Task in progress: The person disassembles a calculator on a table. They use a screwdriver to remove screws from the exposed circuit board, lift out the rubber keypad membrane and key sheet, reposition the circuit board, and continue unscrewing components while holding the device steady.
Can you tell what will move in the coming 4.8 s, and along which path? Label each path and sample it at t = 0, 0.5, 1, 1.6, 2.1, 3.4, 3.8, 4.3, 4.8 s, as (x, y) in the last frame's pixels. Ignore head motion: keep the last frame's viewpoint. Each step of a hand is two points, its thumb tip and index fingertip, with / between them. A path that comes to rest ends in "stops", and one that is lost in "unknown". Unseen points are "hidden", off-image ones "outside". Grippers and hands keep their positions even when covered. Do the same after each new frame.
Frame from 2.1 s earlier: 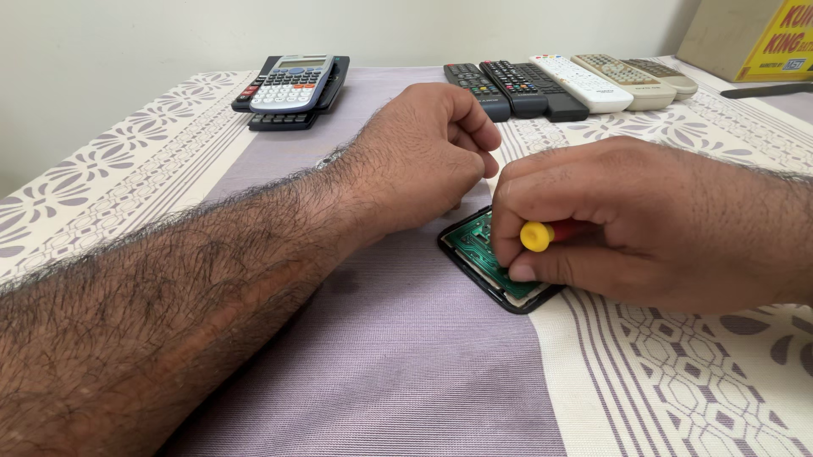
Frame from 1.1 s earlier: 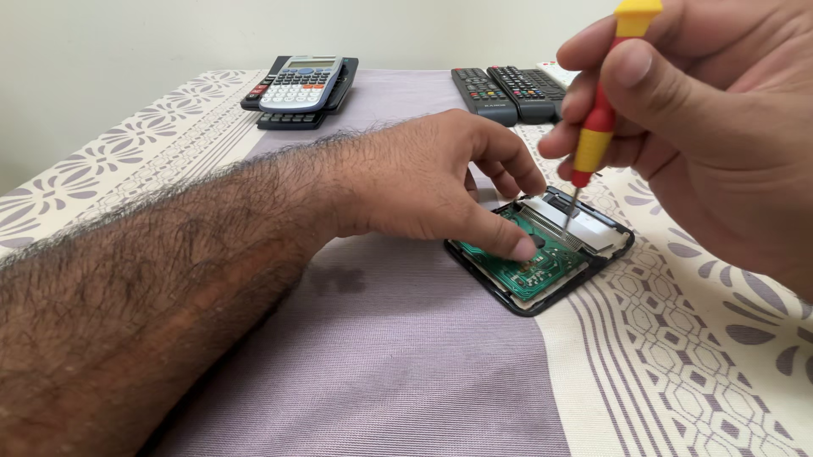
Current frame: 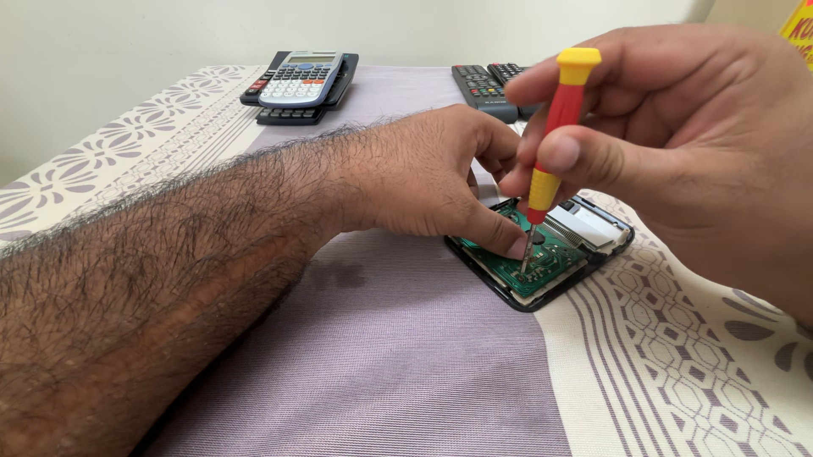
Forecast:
red and yellow screwdriver: (553, 155) (541, 156) (544, 158) (548, 160) (557, 159) (578, 202) (572, 190) (581, 177) (580, 186)
black calculator casing: (540, 248) (539, 247) (539, 250) (542, 250) (539, 249) (522, 247) (516, 236) (513, 181) (516, 173)
green circuit board with display: (523, 256) (523, 256) (523, 256) (523, 256) (523, 256) (510, 246) (502, 233) (505, 188) (514, 184)
left hand: (523, 260)/(517, 189) (529, 259)/(532, 200) (522, 264)/(519, 199) (518, 259)/(509, 204) (524, 260)/(516, 205) (487, 182)/(496, 176) (495, 173)/(496, 164) (503, 135)/(505, 157) (560, 122)/(532, 128)
right hand: (548, 147)/(530, 99) (563, 130)/(561, 42) (537, 145)/(568, 48) (562, 140)/(581, 63) (546, 144)/(581, 55) (534, 301)/(505, 224) (513, 289)/(504, 204) (525, 259)/(549, 216) (519, 233)/(541, 208)

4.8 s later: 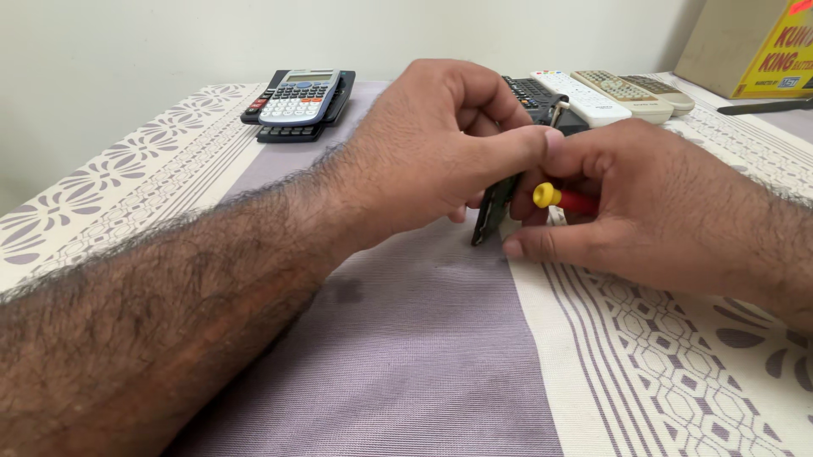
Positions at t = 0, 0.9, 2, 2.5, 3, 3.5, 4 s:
red and yellow screwdriver: (569, 199) (576, 190) (574, 196) (584, 174) (594, 154) (595, 166) (594, 170)
black calculator casing: (506, 188) (532, 164) (531, 161) (499, 165) (525, 175) stops
green circuit board with display: (504, 198) hidden hidden (489, 163) (508, 169) stops
left hand: (546, 139)/(520, 143) (505, 244)/(529, 145) (512, 230)/(521, 135) (493, 211)/(483, 136) (483, 187)/(493, 129) (477, 185)/(492, 132) (479, 183)/(486, 136)
right hand: (511, 246)/(532, 220) (526, 232)/(552, 218) (539, 233)/(543, 234) (542, 219)/(543, 207) (526, 219)/(529, 154) (534, 219)/(531, 161) (525, 207)/(521, 154)

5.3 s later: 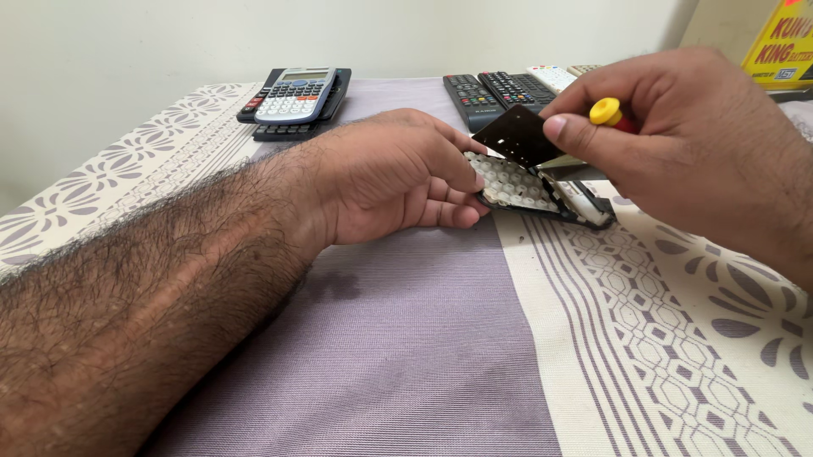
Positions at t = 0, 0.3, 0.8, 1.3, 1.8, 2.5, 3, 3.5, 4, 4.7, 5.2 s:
red and yellow screwdriver: (616, 119) (628, 104) (643, 97) (631, 107) (625, 117) (645, 95) (655, 85) (682, 62) (695, 51) (695, 56) (694, 58)
green circuit board with display: (521, 136) (528, 123) (537, 115) (527, 125) (527, 132) (534, 118) (539, 109) (550, 88) (556, 61) (560, 59) (564, 64)
left hand: (479, 182)/(496, 171) (473, 191)/(486, 155) (478, 202)/(488, 145) (485, 178)/(492, 161) (499, 185)/(489, 165) (487, 199)/(491, 161) (492, 197)/(489, 161) (489, 195)/(482, 158) (487, 200)/(488, 166) (491, 190)/(483, 160) (478, 164)/(479, 164)
right hand: (557, 129)/(551, 134) (566, 109)/(560, 114) (566, 97)/(568, 107) (564, 112)/(567, 122) (560, 124)/(563, 130) (567, 95)/(565, 105) (576, 85)/(578, 97) (594, 55)/(591, 72) (610, 39)/(598, 61) (603, 45)/(592, 63) (600, 60)/(601, 62)

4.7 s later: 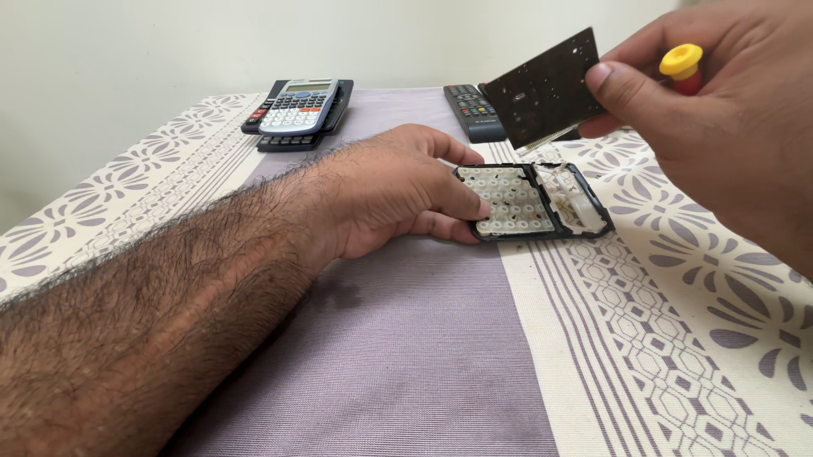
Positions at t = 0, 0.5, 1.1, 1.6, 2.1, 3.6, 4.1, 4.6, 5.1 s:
red and yellow screwdriver: (686, 74) (686, 75) (629, 114) (611, 148) hidden (591, 176) stops
black calculator casing: (533, 201) (536, 202) (532, 206) (534, 210) (529, 206) (527, 203) (537, 216) stops
green circuit board with display: (546, 91) (551, 95) (546, 146) (534, 163) (543, 167) stops
white rubber keypad membrane: (507, 201) (508, 201) (504, 207) (504, 208) (499, 203) (500, 202) (508, 200) (542, 168) (544, 137)
left hand: (491, 203)/(484, 173) (478, 178)/(480, 177) (463, 170)/(487, 175) (464, 172)/(489, 171) (459, 161)/(484, 166) (454, 183)/(479, 169) (460, 175)/(478, 173) (475, 167)/(489, 172) (479, 160)/(488, 179)
right hand: (597, 65)/(587, 81) (595, 78)/(596, 80) (580, 150)/(588, 138) (588, 180)/(572, 174) (592, 177)/(582, 163) (522, 235)/(506, 193) (529, 204)/(519, 186) (585, 143)/(555, 127) (577, 111)/(567, 105)

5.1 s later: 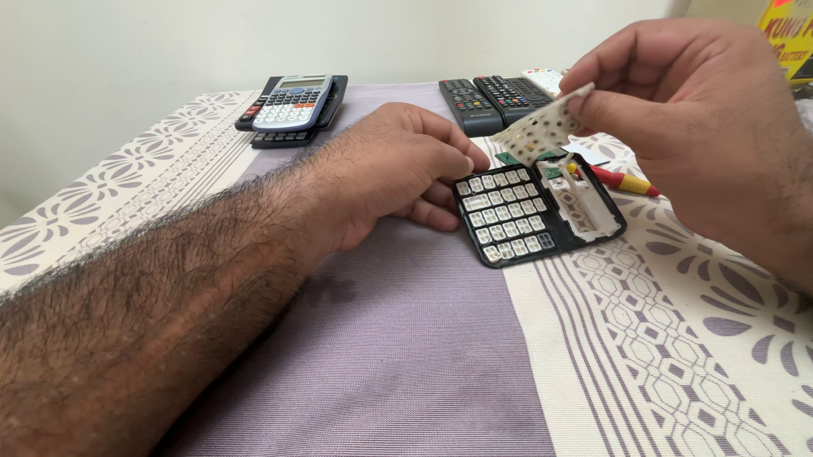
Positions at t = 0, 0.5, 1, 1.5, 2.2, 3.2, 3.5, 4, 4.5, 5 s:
black calculator casing: (539, 209) (540, 217) (527, 220) (530, 221) (541, 231) stops
white rubber keypad membrane: (541, 128) (537, 140) (595, 253) (592, 234) (568, 182) (548, 176) (537, 172) (517, 145) stops
left hand: (474, 152)/(484, 172) (484, 171)/(480, 184) (472, 181)/(482, 191) (474, 181)/(483, 193) (492, 175)/(481, 197) (501, 151)/(499, 168) (519, 148)/(507, 150) (492, 124)/(488, 137) (486, 124)/(482, 139) (485, 124)/(484, 141)
right hand: (575, 101)/(564, 95) (568, 119)/(557, 115) (599, 224)/(540, 237) (581, 200)/(543, 199) (552, 154)/(545, 136) (547, 145)/(531, 123) (544, 147)/(541, 110) (544, 152)/(529, 84) (543, 147)/(527, 88) (546, 149)/(529, 104)

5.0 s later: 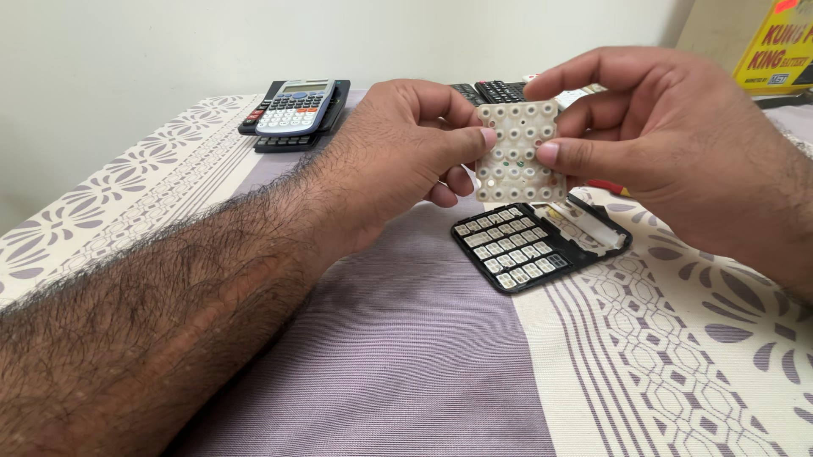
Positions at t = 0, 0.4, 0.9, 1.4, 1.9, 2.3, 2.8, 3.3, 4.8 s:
white rubber keypad membrane: (520, 152) (518, 152) (525, 121) (526, 132) (531, 136) (519, 136) (516, 143) (513, 154) (513, 153)
left hand: (488, 130)/(486, 147) (490, 135)/(490, 140) (489, 145)/(490, 135) (496, 153)/(494, 141) (500, 154)/(499, 140) (491, 123)/(488, 124) (486, 125)/(483, 106) (494, 129)/(489, 112) (493, 132)/(489, 116)
right hand: (549, 155)/(532, 109) (546, 152)/(539, 139) (560, 143)/(557, 132) (563, 146)/(554, 129) (557, 137)/(553, 116) (554, 130)/(543, 119) (560, 139)/(546, 109) (553, 143)/(536, 111) (551, 145)/(533, 121)

